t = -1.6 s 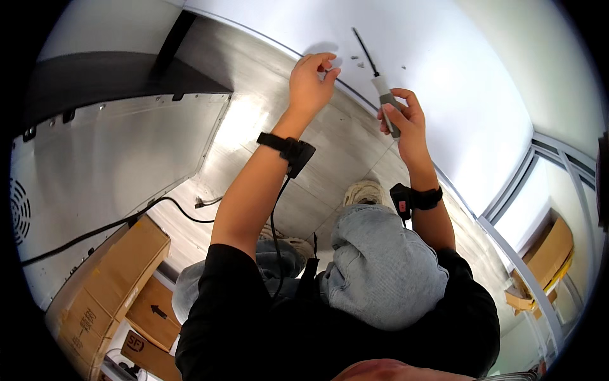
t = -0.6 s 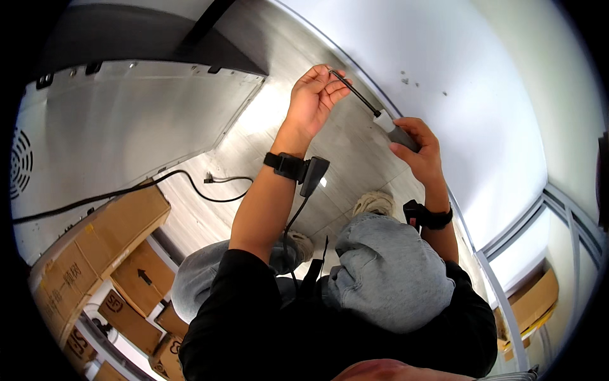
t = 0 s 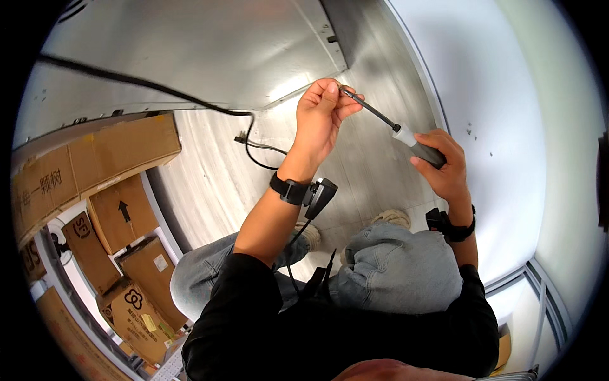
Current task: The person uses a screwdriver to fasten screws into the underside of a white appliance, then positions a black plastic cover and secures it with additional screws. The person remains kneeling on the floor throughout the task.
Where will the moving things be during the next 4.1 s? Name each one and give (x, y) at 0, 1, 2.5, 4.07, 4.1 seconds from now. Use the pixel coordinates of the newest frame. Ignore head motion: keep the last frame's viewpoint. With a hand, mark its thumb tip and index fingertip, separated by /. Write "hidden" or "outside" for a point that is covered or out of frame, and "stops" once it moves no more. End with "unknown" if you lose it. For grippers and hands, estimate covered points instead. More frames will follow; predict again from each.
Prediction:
gray-handled screwdriver: (403, 134) (197, 130) (191, 159) stops
small silver screw: (341, 89) (129, 94) (182, 85) (179, 89) (156, 104)
left hand: (330, 82)/(341, 87) (105, 109)/(120, 99) (172, 96)/(180, 90) (171, 101)/(182, 103) (169, 102)/(181, 104)
right hand: (418, 157)/(419, 139) (255, 195)/(181, 154) (193, 184)/(206, 174) (200, 176)/(197, 183) (202, 175)/(197, 182)

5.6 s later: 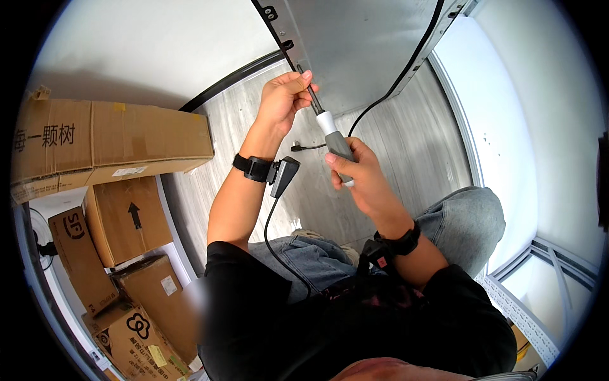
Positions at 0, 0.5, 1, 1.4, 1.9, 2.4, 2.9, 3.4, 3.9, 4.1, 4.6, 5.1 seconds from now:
gray-handled screwdriver: (326, 123) (329, 120) (329, 120) (345, 121) (548, 121) (509, 169) (491, 175) (490, 175) (489, 173) (487, 173) (484, 173) (442, 136)
small silver screw: hidden hidden hidden hidden hidden hidden hidden (483, 140) (477, 143) (478, 143) (448, 126) (410, 109)
left hand: (308, 73)/(310, 80) (305, 72)/(315, 68) (307, 70)/(314, 67) (318, 71)/(330, 69) (456, 112)/(460, 116) (475, 140)/(476, 134) (480, 143)/(480, 138) (482, 138)/(481, 136) (476, 144)/(477, 138) (477, 144)/(477, 140) (467, 147)/(467, 146) (406, 110)/(408, 108)
right hand: (342, 140)/(328, 155) (351, 135)/(335, 144) (356, 138)/(328, 143) (367, 141)/(351, 145) (565, 155)/(550, 142) (507, 181)/(507, 176) (489, 186)/(490, 181) stops

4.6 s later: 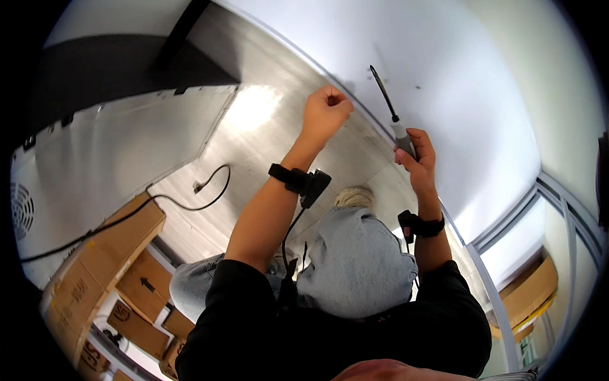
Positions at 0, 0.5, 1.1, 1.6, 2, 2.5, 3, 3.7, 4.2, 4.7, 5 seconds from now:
gray-handled screwdriver: (399, 129) (291, 118) (274, 130) (274, 128) (277, 128) (276, 120) (269, 116) (269, 114) (267, 117) (270, 113) (270, 111)
small silver screw: (303, 93) (244, 106) (224, 116) (235, 115) (243, 114) (246, 93) (242, 88) stops
left hand: (348, 104)/(347, 103) (238, 112)/(243, 105) (218, 117)/(226, 116) (229, 112)/(237, 113) (238, 110)/(244, 112) (241, 93)/(248, 92) (238, 89)/(244, 86) (240, 89)/(245, 85) (246, 91)/(249, 90) stops
right hand: (398, 151)/(404, 134) (304, 136)/(302, 119) (288, 142)/(283, 127) (292, 139)/(282, 125) (295, 139)/(285, 126) (282, 136)/(290, 123) (275, 132)/(281, 124) (276, 128)/(281, 118) (278, 127)/(286, 123) (289, 115)/(288, 121) (284, 117)/(285, 123)

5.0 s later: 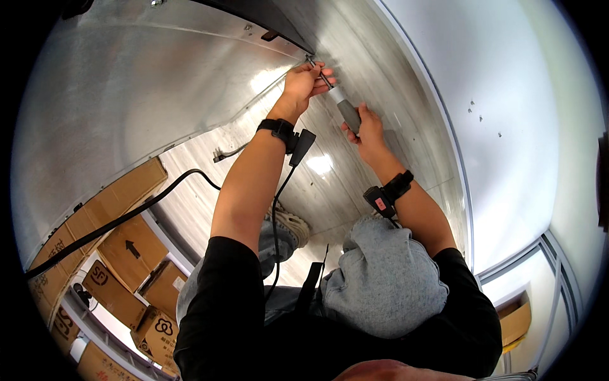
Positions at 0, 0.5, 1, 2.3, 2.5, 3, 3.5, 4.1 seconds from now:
gray-handled screwdriver: (337, 95) (336, 94) (336, 92) (486, 157) (480, 157) (426, 140) (389, 129) (283, 130)
small silver screw: (469, 110) (469, 110) (469, 110) (467, 107) (468, 107) (400, 82) (330, 91) (259, 118)
left hand: (319, 66)/(323, 65) (317, 65)/(313, 60) (318, 62)/(309, 57) (458, 106)/(463, 100) (461, 103)/(461, 100) (388, 71)/(397, 77) (322, 84)/(332, 88) (256, 114)/(263, 115)
right hand: (352, 107)/(349, 113) (355, 106)/(348, 117) (354, 105)/(350, 114) (481, 181)/(479, 176) (476, 181)/(476, 174) (435, 167)/(441, 152) (408, 151)/(411, 136) (312, 142)/(306, 124)

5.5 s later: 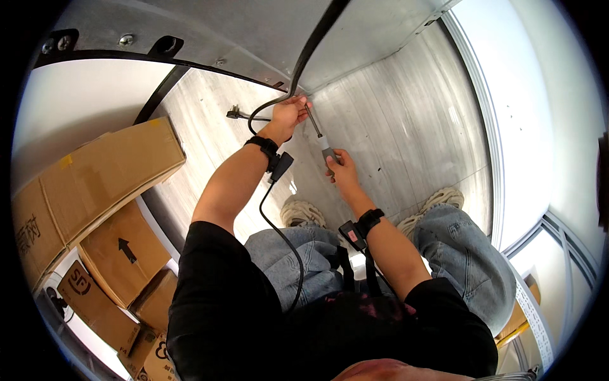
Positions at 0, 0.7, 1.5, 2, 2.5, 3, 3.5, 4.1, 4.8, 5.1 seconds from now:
gray-handled screwdriver: (324, 143) (323, 135) (320, 134) stops
right hand: (327, 157)/(329, 154) (328, 151)/(329, 147) (323, 151)/(330, 148) (331, 149)/(328, 149) (331, 148)/(326, 151) (333, 145)/(329, 150) (342, 144)/(333, 150) (340, 146)/(327, 157) (337, 140)/(329, 153) (335, 139)/(326, 152)

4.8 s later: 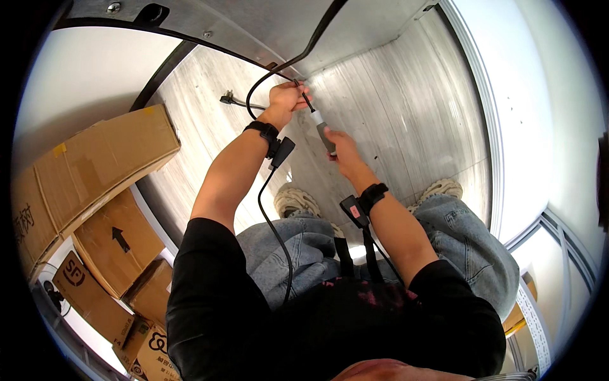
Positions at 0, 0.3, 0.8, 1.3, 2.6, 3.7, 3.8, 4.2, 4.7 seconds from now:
gray-handled screwdriver: (317, 118) (316, 117) (317, 117) (316, 117) (453, 78) (511, 144) (507, 140) (465, 108) (436, 97)
small silver screw: hidden hidden hidden hidden hidden (497, 95) (496, 90) (438, 63) (388, 62)
left hand: (301, 86)/(304, 84) (299, 87)/(302, 83) (298, 86)/(302, 81) (298, 91)/(302, 81) (359, 83)/(366, 81) (496, 96)/(495, 93) (496, 92)/(493, 90) (434, 60)/(439, 63) (383, 62)/(390, 62)
right hand: (333, 127)/(324, 140) (331, 126)/(322, 139) (332, 123)/(324, 133) (334, 125)/(319, 136) (463, 73)/(471, 96) (514, 156)/(506, 160) (509, 152)/(504, 154) (473, 123)/(472, 119) (447, 109)/(447, 107)

